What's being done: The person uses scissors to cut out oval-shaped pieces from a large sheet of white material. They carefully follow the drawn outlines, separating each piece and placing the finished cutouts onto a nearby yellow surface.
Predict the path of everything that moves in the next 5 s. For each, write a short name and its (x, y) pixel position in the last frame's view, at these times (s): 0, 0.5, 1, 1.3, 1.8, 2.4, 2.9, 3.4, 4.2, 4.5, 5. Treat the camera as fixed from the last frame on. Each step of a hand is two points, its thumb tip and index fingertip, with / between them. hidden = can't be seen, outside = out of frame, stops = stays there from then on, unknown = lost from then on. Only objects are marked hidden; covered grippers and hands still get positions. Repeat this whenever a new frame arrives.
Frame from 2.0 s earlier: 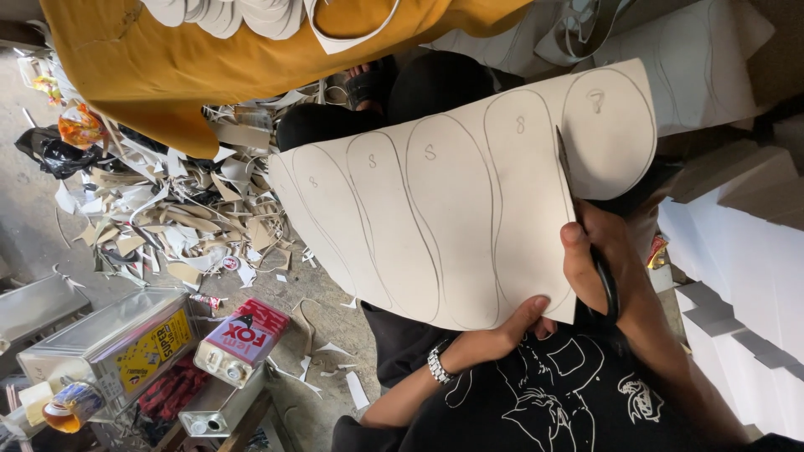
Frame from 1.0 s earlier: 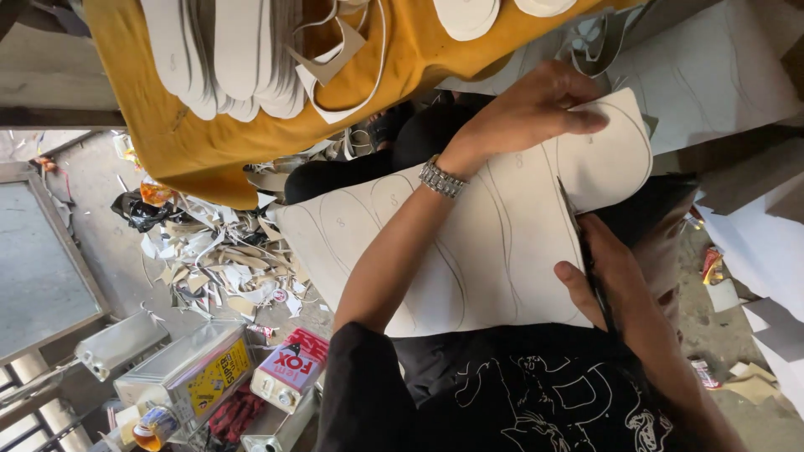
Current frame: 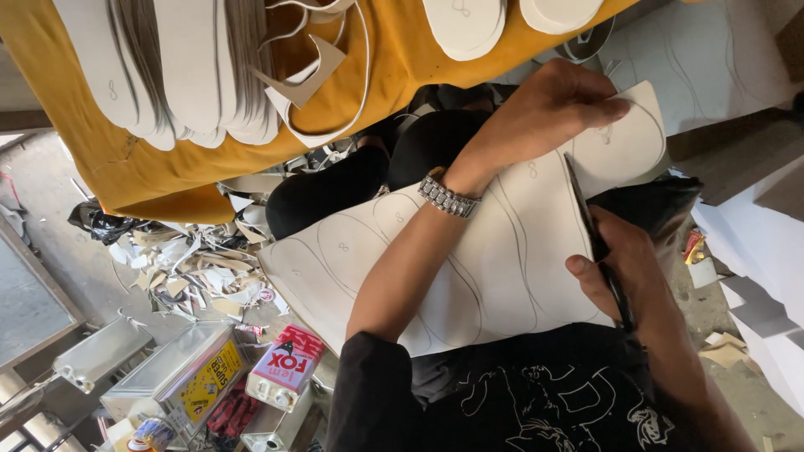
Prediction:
black-handled scissors: (598, 246) (601, 233) (603, 219) (606, 213) (608, 209) (621, 208) (769, 289) (472, 393) (468, 422) (469, 431) (475, 433)
white insole-shaped cutout: (618, 141) (624, 132) (624, 122) (624, 117) (628, 112) (632, 104) (555, 318) (367, 440) outside (364, 450) outside
left hand: (627, 106)/(584, 133) (632, 99)/(571, 109) (639, 82)/(567, 100) (639, 82)/(568, 101) (639, 74)/(573, 99) (643, 68)/(595, 108) (585, 302)/(557, 294) outside/(380, 436) (356, 449)/outside (362, 447)/outside outside
right hand: (570, 259)/(581, 250) (569, 245)/(594, 242) (565, 228)/(595, 222) (565, 228)/(592, 213) (563, 216)/(616, 222) (573, 218)/(613, 218) (695, 283)/(696, 247) (439, 404)/(480, 399) outside/(479, 403) outside/(480, 409) outside/(480, 410)

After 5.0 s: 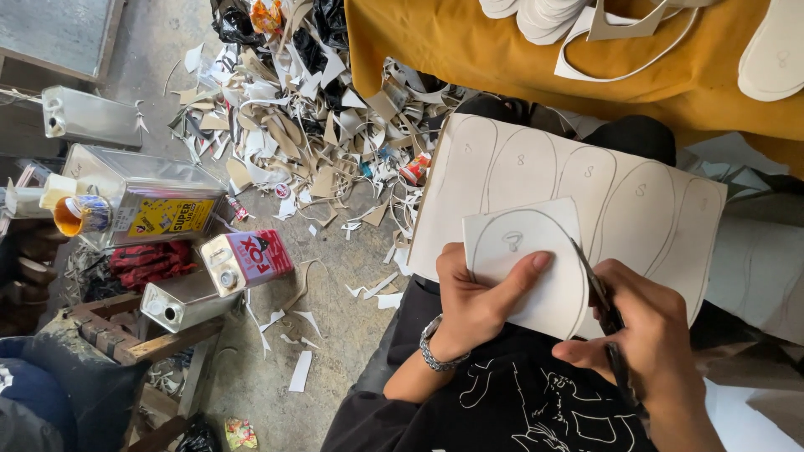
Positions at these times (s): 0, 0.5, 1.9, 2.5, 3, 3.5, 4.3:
black-handled scissors: (608, 314) (618, 317) (635, 316) (638, 316) (641, 312) (638, 308) (646, 316)
white insole-shaped cutout: (528, 266) (543, 277) (557, 299) (558, 302) (545, 317) (533, 325) (531, 274)
left hand: (544, 257)/(492, 299) (559, 272)/(511, 304) (573, 297)/(555, 301) (575, 288)/(566, 293) (575, 302)/(552, 308) (580, 307)/(593, 294) (563, 379)/(599, 304)
right hand: (555, 346)/(600, 312) (561, 351)/(601, 303) (580, 363)/(638, 321) (585, 370)/(636, 317) (593, 377)/(669, 332) (593, 378)/(664, 325) (593, 358)/(630, 296)

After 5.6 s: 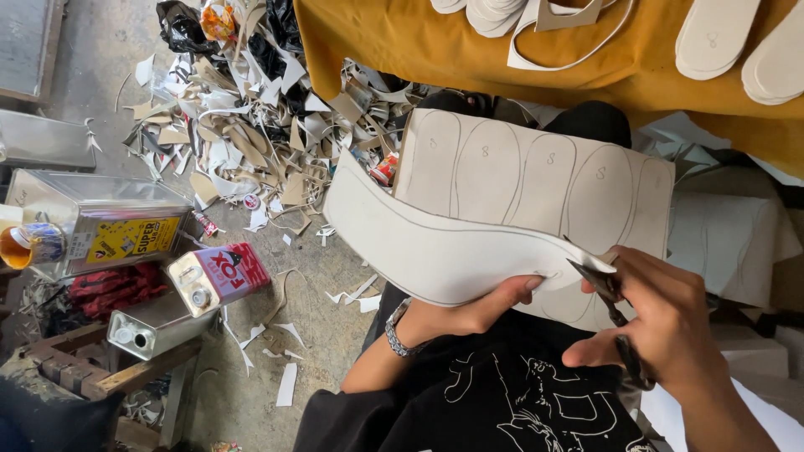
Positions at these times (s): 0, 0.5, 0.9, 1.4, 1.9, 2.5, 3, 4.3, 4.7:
white insole-shaped cutout: (446, 254) (446, 244) (453, 227) (464, 223) (479, 217) (478, 208) (489, 208) (512, 222) (538, 217)
left hand: (507, 282)/(522, 284) (501, 276)/(528, 274) (532, 287)/(534, 280) (538, 284)/(541, 287) (547, 288)/(548, 281) (523, 243)/(482, 287) (527, 249)/(496, 285) (555, 270)/(525, 290) (534, 233)/(508, 255)
right hand: (567, 360)/(601, 295) (573, 365)/(600, 293) (570, 357)/(607, 297) (571, 361)/(605, 285) (567, 350)/(618, 292) (562, 339)/(626, 295) (562, 335)/(630, 300) (550, 337)/(588, 278) (551, 342)/(601, 291)

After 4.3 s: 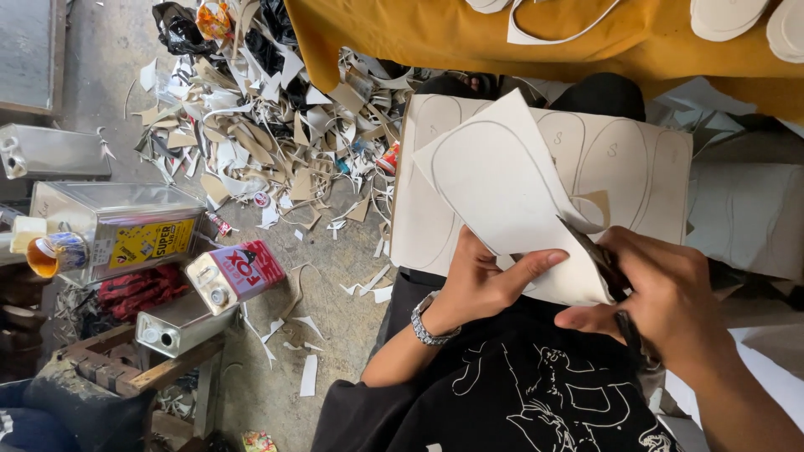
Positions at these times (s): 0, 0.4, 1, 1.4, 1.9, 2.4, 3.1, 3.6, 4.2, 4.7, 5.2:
black-handled scissors: (611, 276) (616, 282) (615, 281) (605, 294) (591, 301) (597, 302) (600, 294) (595, 299) (602, 294) stops
white insole-shaped cutout: (515, 207) (541, 201) (541, 217) (529, 214) (518, 222) (528, 240) (556, 258) (550, 270) (558, 289) (559, 302) (560, 308)
left hand: (562, 256)/(532, 277) (537, 218)/(511, 242) (543, 225)/(509, 273) (518, 214)/(511, 240) (498, 212)/(487, 242) (507, 226)/(478, 257) (540, 242)/(516, 239) (545, 244)/(518, 265) (555, 248)/(510, 288) (559, 260)/(520, 290) (563, 238)/(525, 282)
right hand: (560, 324)/(599, 261) (561, 329)/(613, 273) (553, 329)/(608, 275) (608, 365)/(573, 290) (567, 304)/(564, 281) (588, 308)/(574, 310) (592, 276)/(573, 270) (582, 290)/(571, 287) (575, 288)/(581, 269) (583, 276)/(591, 278) (583, 266)/(592, 269)

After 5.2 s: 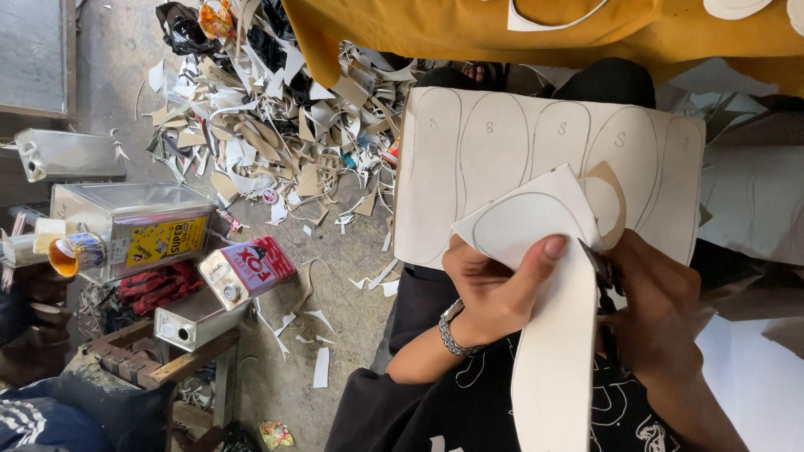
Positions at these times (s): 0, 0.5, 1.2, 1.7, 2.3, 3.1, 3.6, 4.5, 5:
black-handled scissors: (604, 286) (612, 282) (608, 281) (617, 281) (617, 282) (617, 281) (620, 278) (625, 287) (622, 286)
white insole-shaped cutout: (557, 308) (557, 314) (549, 320) (544, 325) (533, 331) (542, 285) (533, 276) (537, 288) (525, 295)
left hand: (560, 236)/(522, 281) (562, 244)/(524, 284) (560, 239)/(544, 261) (564, 244)/(541, 271) (572, 259)/(553, 273) (567, 258)/(557, 265) (558, 262)/(565, 258) (562, 287)/(576, 274) (554, 293)/(505, 298)
right hand: (585, 263)/(595, 265) (595, 270)/(607, 270) (603, 254)/(612, 278) (607, 272)/(606, 258) (571, 348)/(599, 245) (566, 341)/(606, 254) (573, 345)/(621, 273) (581, 368)/(634, 278) (580, 356)/(654, 295)

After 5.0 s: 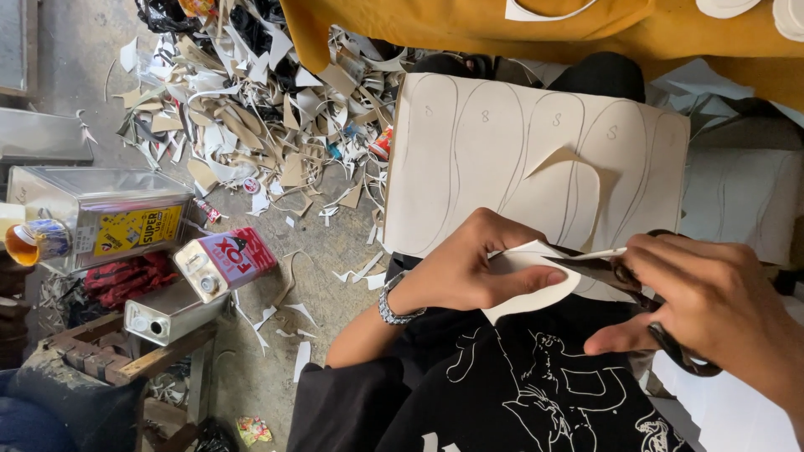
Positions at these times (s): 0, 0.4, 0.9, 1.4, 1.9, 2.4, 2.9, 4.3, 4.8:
black-handled scissors: (621, 276) (617, 273) (645, 259) (623, 270) (625, 273) (620, 281) (624, 277) (615, 266) (610, 264)
white insole-shaped cutout: (534, 282) (531, 280) (497, 271) (494, 237) (484, 241) (467, 248) (456, 232) (464, 197) (479, 199)
left hand: (564, 280)/(512, 286) (570, 281)/(543, 281) (519, 286)/(550, 244) (597, 243)/(601, 258) (585, 283)/(588, 255) (574, 260)/(560, 264) (563, 271)/(566, 252) (552, 243)/(547, 251) (559, 249)/(554, 250)
right hand: (578, 345)/(651, 286) (571, 336)/(648, 280) (586, 304)/(638, 252) (573, 321)/(613, 257) (579, 336)/(616, 257) (585, 361)/(615, 266) (587, 354)/(619, 270) (563, 330)/(635, 278) (555, 320)/(631, 274)

